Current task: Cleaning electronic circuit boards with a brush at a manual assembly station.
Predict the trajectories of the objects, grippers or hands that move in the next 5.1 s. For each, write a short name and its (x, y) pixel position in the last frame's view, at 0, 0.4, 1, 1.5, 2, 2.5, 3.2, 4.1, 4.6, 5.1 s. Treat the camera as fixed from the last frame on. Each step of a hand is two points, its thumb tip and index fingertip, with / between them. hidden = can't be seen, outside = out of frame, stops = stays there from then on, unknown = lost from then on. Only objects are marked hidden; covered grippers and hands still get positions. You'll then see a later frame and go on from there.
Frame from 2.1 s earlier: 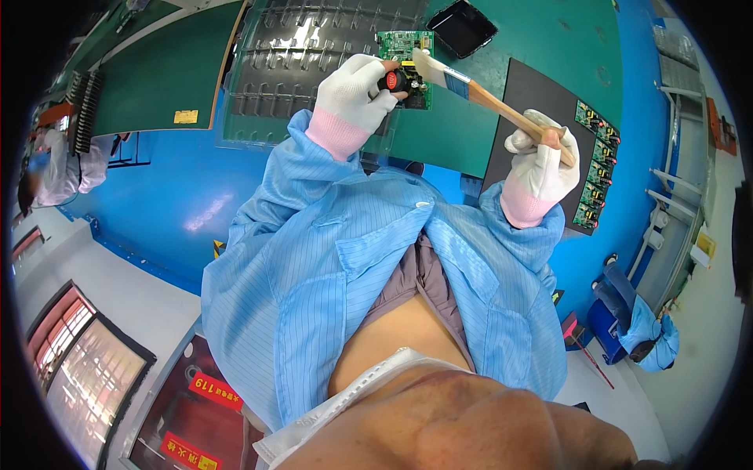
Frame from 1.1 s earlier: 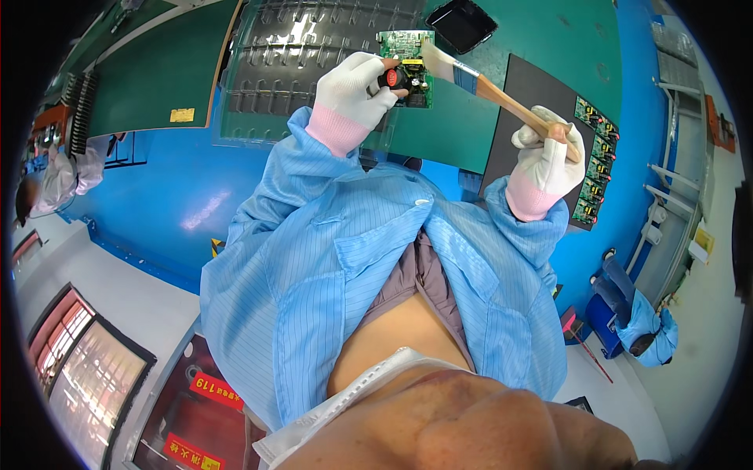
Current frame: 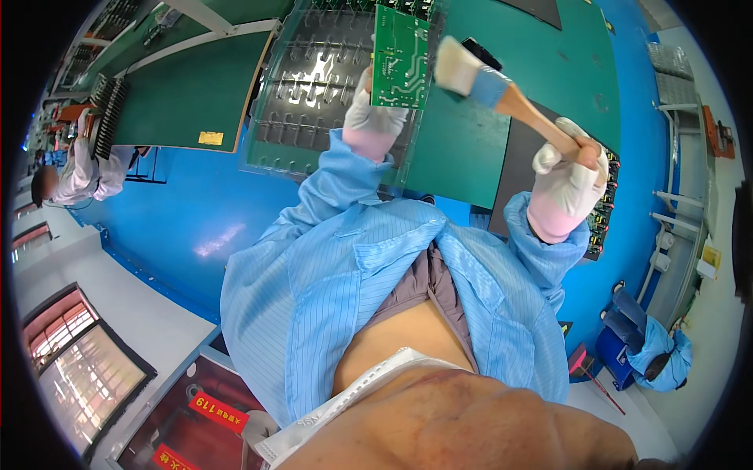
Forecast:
wooden-handled flat brush: (515, 103) (469, 101) (509, 80) (513, 85) (449, 93) (489, 51) (473, 73) (471, 98) (406, 95) (451, 112)
green circuit board: (400, 58) (410, 63) (407, 80) (401, 76) (398, 71) (397, 80) (393, 87) (378, 81) (366, 70) (336, 58)
left hand: (374, 91)/(383, 64) (388, 96)/(400, 71) (389, 99)/(401, 82) (385, 97)/(395, 78) (385, 97)/(392, 79) (380, 99)/(390, 85) (376, 105)/(383, 90) (360, 101)/(371, 85) (342, 93)/(355, 76) (306, 67)/(311, 58)
right hand: (594, 152)/(585, 132) (534, 109)/(530, 94) (553, 84)/(558, 65) (560, 93)/(562, 78) (508, 100)/(505, 86) (547, 82)/(542, 68) (537, 98)/(526, 100) (509, 114)/(500, 107) (471, 115)/(463, 110) (489, 135)/(483, 136)

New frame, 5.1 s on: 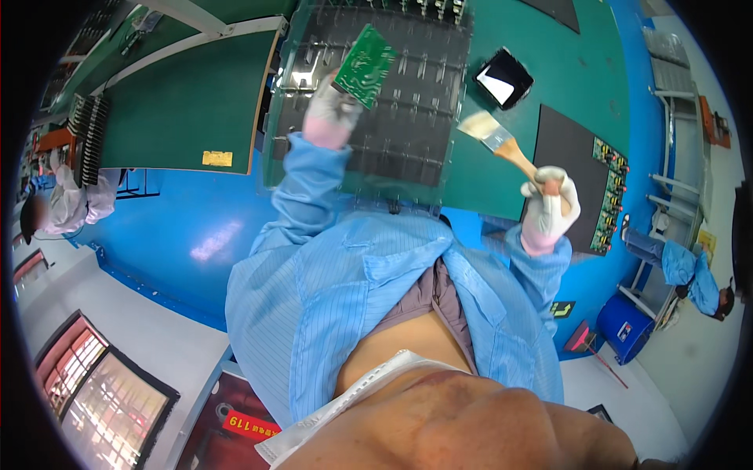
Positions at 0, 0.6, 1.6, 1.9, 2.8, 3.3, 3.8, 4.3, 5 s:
wooden-handled flat brush: (513, 154) (535, 159) (527, 162) (557, 198) (582, 324) (599, 281) (606, 224) (534, 88) (527, 87)
green circuit board: (365, 66) outside outside outside outside outside hidden hidden hidden
green circuit board: (602, 150) (602, 150) (602, 150) (602, 150) (591, 136) (551, 187) (529, 204) (430, 164) (425, 131)
left hand: (339, 82)/(342, 69) outside outside (370, 49)/(381, 40) (593, 135)/(589, 126) (539, 192)/(547, 189) (517, 210)/(520, 199) (418, 188)/(420, 169) (413, 160)/(413, 139)
right hand: (549, 183)/(543, 183) (569, 178)/(570, 172) (562, 185)/(568, 175) (581, 224)/(585, 217) (585, 345)/(588, 341) (608, 302)/(610, 298) (627, 247)/(626, 242) (556, 94)/(554, 89) (553, 91)/(549, 88)

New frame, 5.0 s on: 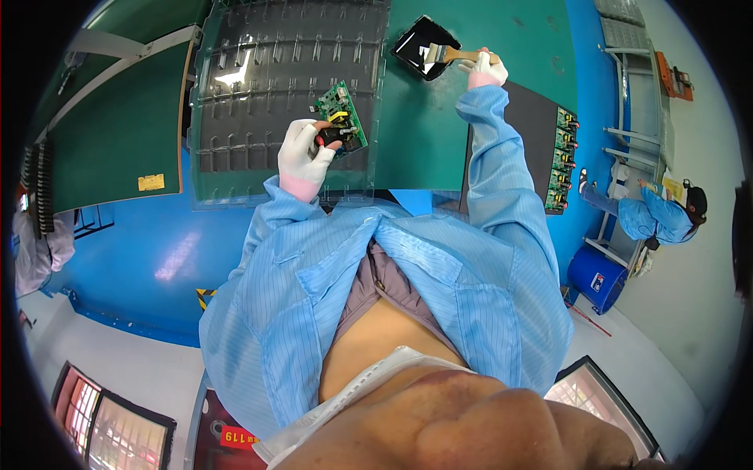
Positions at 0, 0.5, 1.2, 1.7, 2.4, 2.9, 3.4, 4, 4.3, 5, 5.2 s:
wooden-handled flat brush: (456, 54) (463, 51) (447, 55) (450, 57) (489, 60) (453, 142) (446, 141) (455, 137) (428, 136) (481, 127) (491, 124)
green circuit board: (340, 117) (332, 117) (331, 100) (333, 98) (322, 87) (358, 88) (348, 94) stops
left hand: (333, 149)/(329, 128) (327, 148)/(323, 126) (325, 132)/(320, 110) (327, 129)/(322, 106) (313, 112)/(310, 83) (334, 117)/(345, 82) (324, 121)/(334, 89) (325, 124)/(332, 91) (329, 126)/(336, 93) (329, 124)/(331, 93) (327, 124)/(328, 92)
right hand: (485, 56)/(481, 52) (493, 50)/(490, 49) (470, 56)/(474, 49) (470, 52)/(473, 46) (540, 94)/(543, 80) (495, 188)/(505, 173) (495, 191)/(500, 175) (509, 184)/(512, 170) (484, 176)/(488, 162) (543, 182)/(544, 163) (559, 183)/(564, 165)

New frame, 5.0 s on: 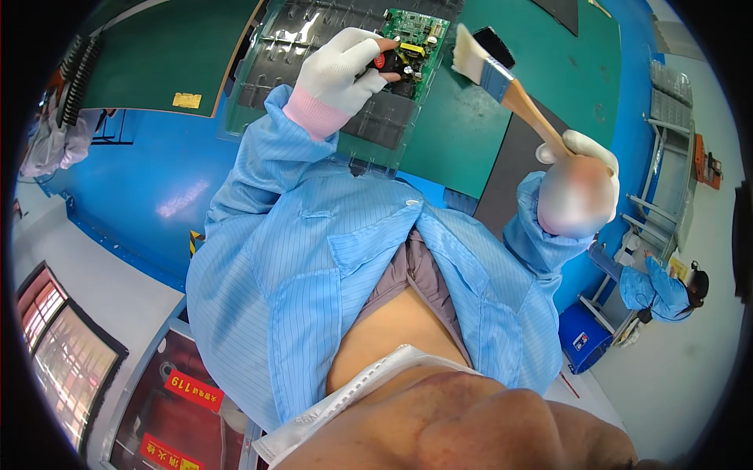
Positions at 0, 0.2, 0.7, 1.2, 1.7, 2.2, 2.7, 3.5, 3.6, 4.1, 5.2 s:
wooden-handled flat brush: (522, 106) (531, 107) (509, 91) (532, 81) (513, 56) (506, 72) (453, 95) (497, 66) (507, 70) (459, 42) (465, 114)
green circuit board: (411, 54) (416, 56) (410, 24) (418, 42) (423, 48) (397, 51) (391, 43) (386, 62) (376, 56) (402, 63) (406, 57)
left hand: (383, 77)/(395, 48) (381, 77)/(392, 46) (385, 53)/(394, 25) (384, 64)/(395, 36) (385, 71)/(394, 44) (371, 74)/(379, 43) (362, 71)/(367, 42) (356, 78)/(363, 52) (354, 74)/(360, 49) (367, 75)/(375, 49) (360, 80)/(360, 56)
right hand: (570, 169)/(574, 153) (584, 176)/(591, 161) (581, 125)/(579, 105) (595, 118)/(597, 99) (575, 87)/(583, 69) (570, 105)/(576, 88) (531, 122)/(534, 103) (549, 83)/(553, 67) (560, 92)/(564, 76) (524, 70)/(533, 50) (514, 126)/(508, 114)

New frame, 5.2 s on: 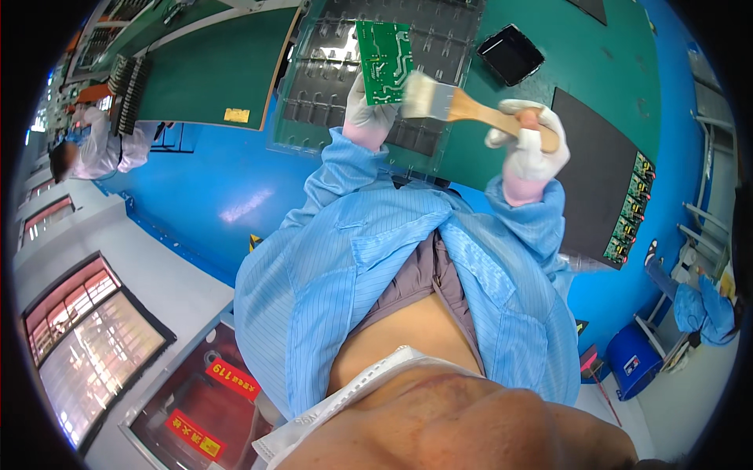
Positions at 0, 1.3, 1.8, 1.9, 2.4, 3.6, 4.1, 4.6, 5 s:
wooden-handled flat brush: (475, 110) (421, 68) (451, 81) (464, 92) (512, 173) (606, 335) (599, 340) (620, 276) (607, 155)
green circuit board: (385, 62) (362, 53) (367, 40) (388, 37) (461, 37) (460, 18) stops
green circuit board: (616, 251) (616, 251) (616, 251) (616, 251) (616, 251) (622, 255) (610, 265) (566, 194) (559, 210)
left hand: (376, 90)/(376, 67) (353, 72)/(352, 58) (339, 41)/(350, 41) (357, 29)/(365, 33) (448, 26)/(455, 11) (605, 246)/(611, 237) (598, 253)/(602, 249) (545, 197)/(554, 193) (543, 214)/(548, 205)
right hand: (526, 118)/(519, 106) (486, 72)/(481, 63) (497, 88)/(492, 82) (511, 103)/(504, 94) (546, 211)/(545, 199) (602, 367)/(606, 361) (596, 367)/(599, 359) (628, 309)/(627, 300) (625, 184)/(623, 174)

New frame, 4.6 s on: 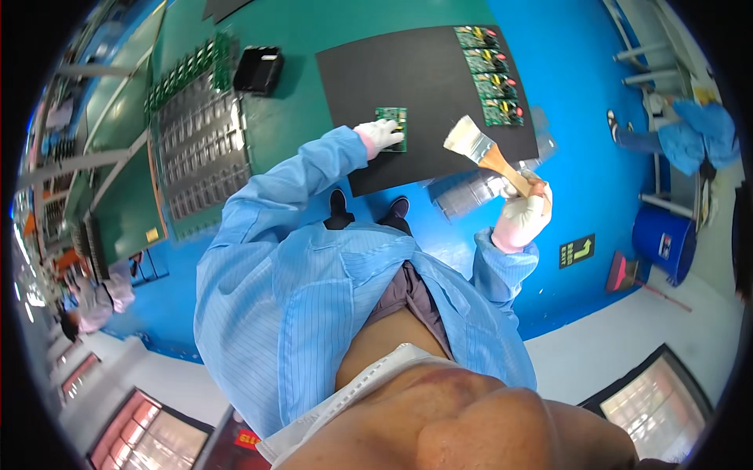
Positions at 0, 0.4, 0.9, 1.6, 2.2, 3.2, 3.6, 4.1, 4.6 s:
wooden-handled flat brush: (495, 160) (312, 72) (269, 63) (274, 64) (271, 61) (178, 119) (178, 147) (184, 148) hidden
green circuit board: (392, 129) (370, 151) (224, 175) (206, 170) (200, 173) (136, 174) (125, 176) (126, 180) (129, 184)
left hand: (390, 147)/(396, 137) (381, 165)/(379, 153) (251, 192)/(246, 177) (234, 187)/(229, 173) (230, 188)/(224, 174) (177, 174)/(162, 155) (170, 171)/(151, 149) (175, 176)/(153, 152) (175, 181)/(155, 158)
right hand: (544, 191)/(534, 181) (341, 72)/(341, 65) (268, 59)/(273, 55) (272, 60)/(279, 57) (262, 57)/(268, 51) (180, 127)/(183, 113) (192, 157)/(187, 146) (203, 153)/(197, 143) unknown

